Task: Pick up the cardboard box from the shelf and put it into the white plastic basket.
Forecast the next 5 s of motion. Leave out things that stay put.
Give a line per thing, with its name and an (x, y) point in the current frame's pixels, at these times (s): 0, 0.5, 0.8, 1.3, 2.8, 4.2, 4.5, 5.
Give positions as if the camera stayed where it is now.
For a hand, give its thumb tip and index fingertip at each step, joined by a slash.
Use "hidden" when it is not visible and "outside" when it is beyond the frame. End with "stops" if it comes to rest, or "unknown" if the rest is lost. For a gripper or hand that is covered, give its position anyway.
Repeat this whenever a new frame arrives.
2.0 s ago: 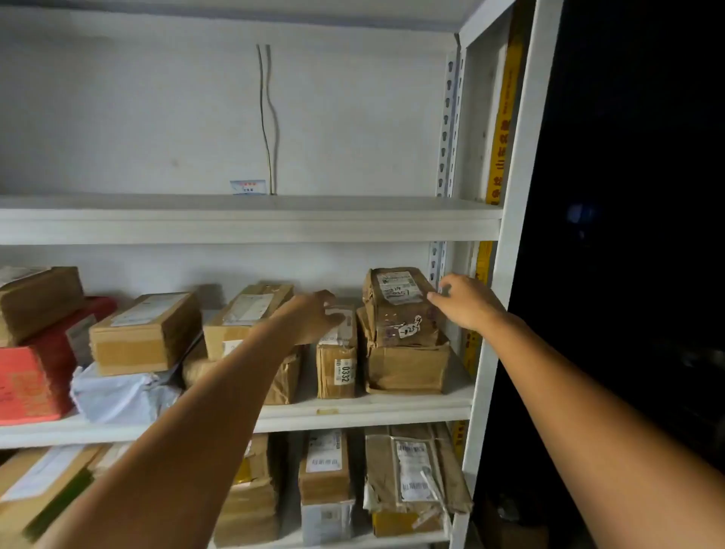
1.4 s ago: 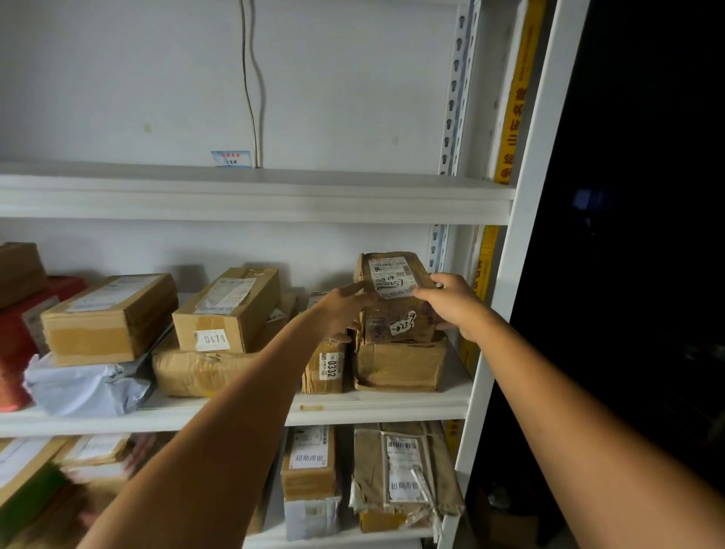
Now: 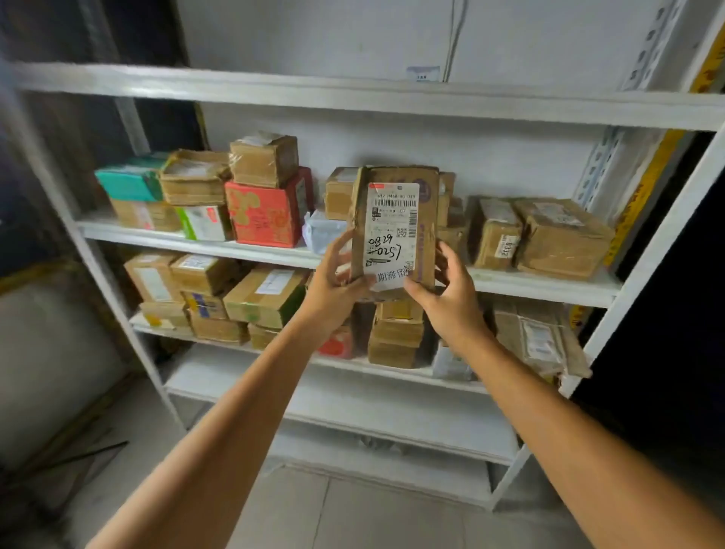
small brown box with handwritten label: (395, 232) (177, 264) (70, 318) outside hidden hidden hidden hidden
left hand: (374, 284)/(358, 237) (173, 325)/(128, 277) (102, 374)/(13, 350) outside unknown
right hand: (402, 278)/(434, 238) (205, 314)/(213, 261) (129, 357)/(112, 301) outside unknown

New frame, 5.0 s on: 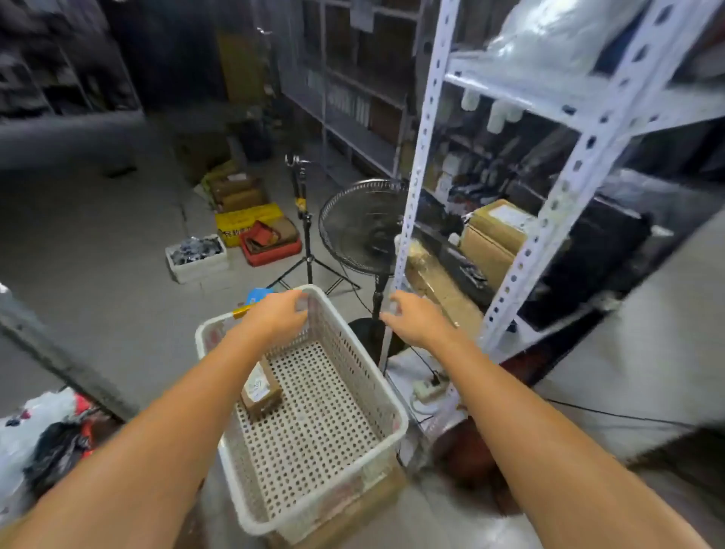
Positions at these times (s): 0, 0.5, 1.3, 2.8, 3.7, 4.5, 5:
left hand: (306, 309)/(307, 295) (684, 377)/(680, 355) unknown
right hand: (383, 313)/(390, 300) outside unknown

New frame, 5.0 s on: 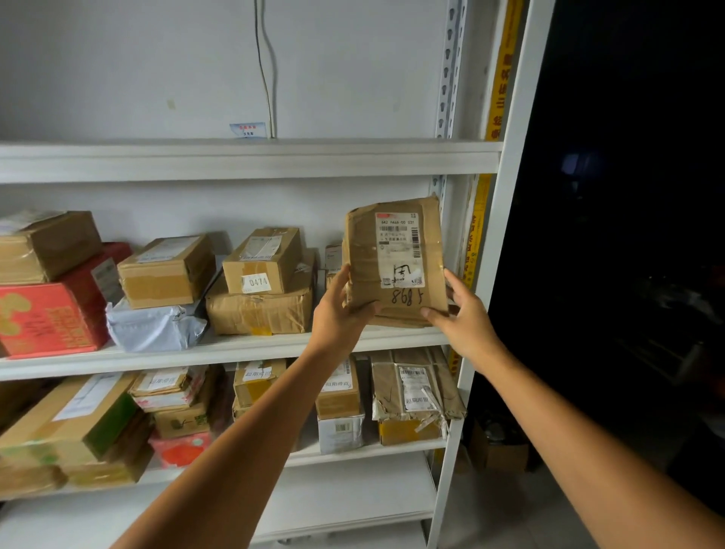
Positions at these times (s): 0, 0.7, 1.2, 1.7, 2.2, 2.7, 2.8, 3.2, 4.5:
crumpled cardboard box marked 868: (395, 261) (388, 259) (420, 265) (424, 278) (427, 282) (434, 279) stops
narrow cardboard box marked 0332: (333, 265) (333, 265) (333, 265) (333, 265) (333, 265) (333, 265) (333, 265) (347, 276) (190, 399)
left hand: (377, 307)/(360, 263) (362, 300)/(343, 262) (401, 289)/(395, 254) (414, 280)/(401, 259) (377, 288)/(371, 274) (334, 279)/(330, 264) (339, 280)/(333, 263) (343, 282)/(339, 271) (182, 433)/(177, 396)
right hand: (419, 310)/(442, 267) (407, 311)/(432, 269) (444, 296)/(458, 264) (443, 283)/(458, 265) (448, 268)/(458, 262) (357, 256)/(363, 245) (351, 258)/(356, 247) (347, 269)/(349, 264) (214, 413)/(229, 357)

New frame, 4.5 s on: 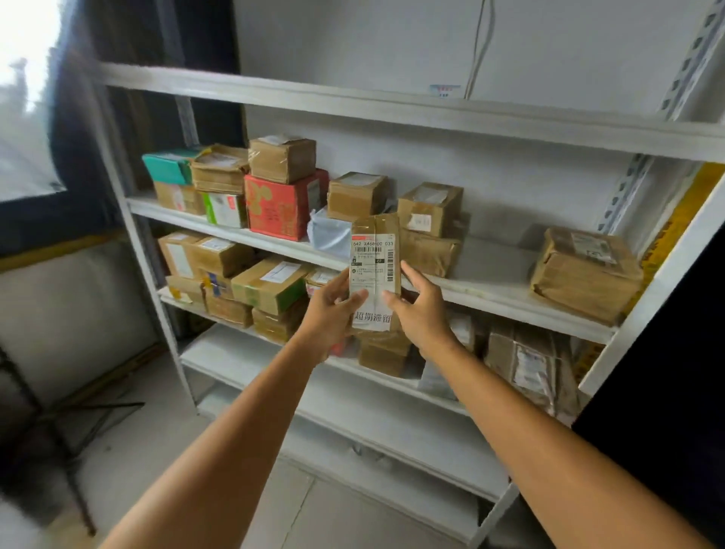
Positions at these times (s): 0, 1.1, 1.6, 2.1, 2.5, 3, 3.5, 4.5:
narrow cardboard box marked 0332: (375, 274) outside outside hidden hidden hidden hidden hidden
left hand: (365, 293)/(366, 270) outside unknown
right hand: (384, 291)/(401, 259) outside unknown

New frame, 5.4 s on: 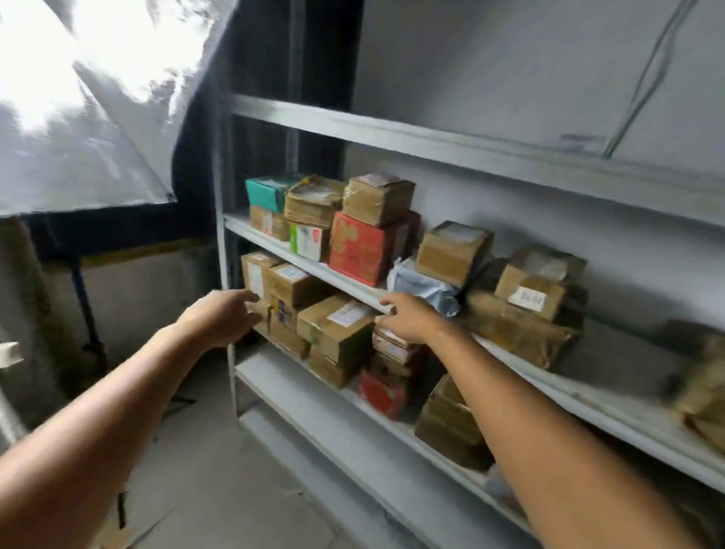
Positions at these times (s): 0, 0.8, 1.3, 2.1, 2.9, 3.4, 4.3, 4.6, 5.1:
tan cardboard box marked 0474: (538, 283) (538, 283) (541, 274) (523, 338) (283, 331) (83, 438) hidden hidden hidden
left hand: (262, 313)/(260, 299) (510, 287)/(496, 278) (519, 279)/(512, 267) (505, 360)/(501, 339) (260, 363)/(244, 324) (69, 488)/(7, 470) unknown
right hand: (375, 318)/(379, 306) (585, 280)/(590, 277) (556, 280)/(561, 272) (541, 398)/(575, 352) (304, 358)/(307, 323) (129, 452)/(123, 400) unknown

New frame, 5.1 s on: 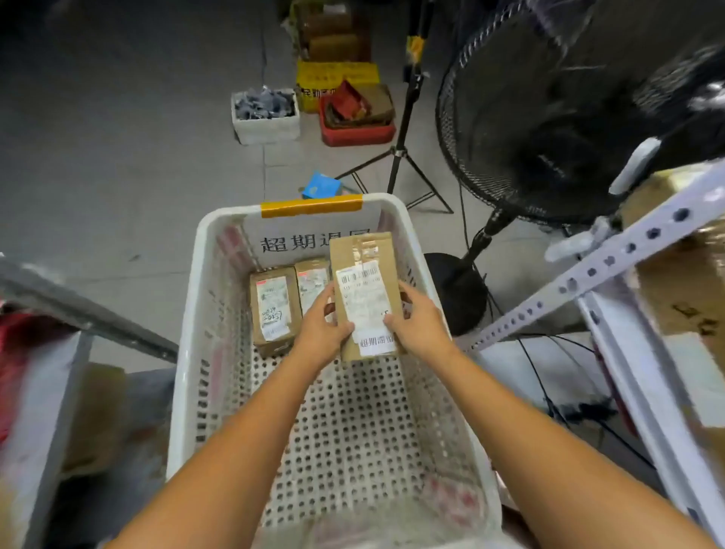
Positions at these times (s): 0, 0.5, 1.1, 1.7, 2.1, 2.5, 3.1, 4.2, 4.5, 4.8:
left hand: (349, 326)/(334, 280) (347, 309)/(337, 272) (344, 306)/(341, 280) (319, 288)/(317, 271) (294, 280)/(300, 257) (427, 502)/(415, 401) unknown
right hand: (390, 316)/(390, 282) (377, 299)/(377, 273) (381, 299)/(374, 276) (379, 287)/(384, 278) (425, 295)/(445, 279) outside unknown

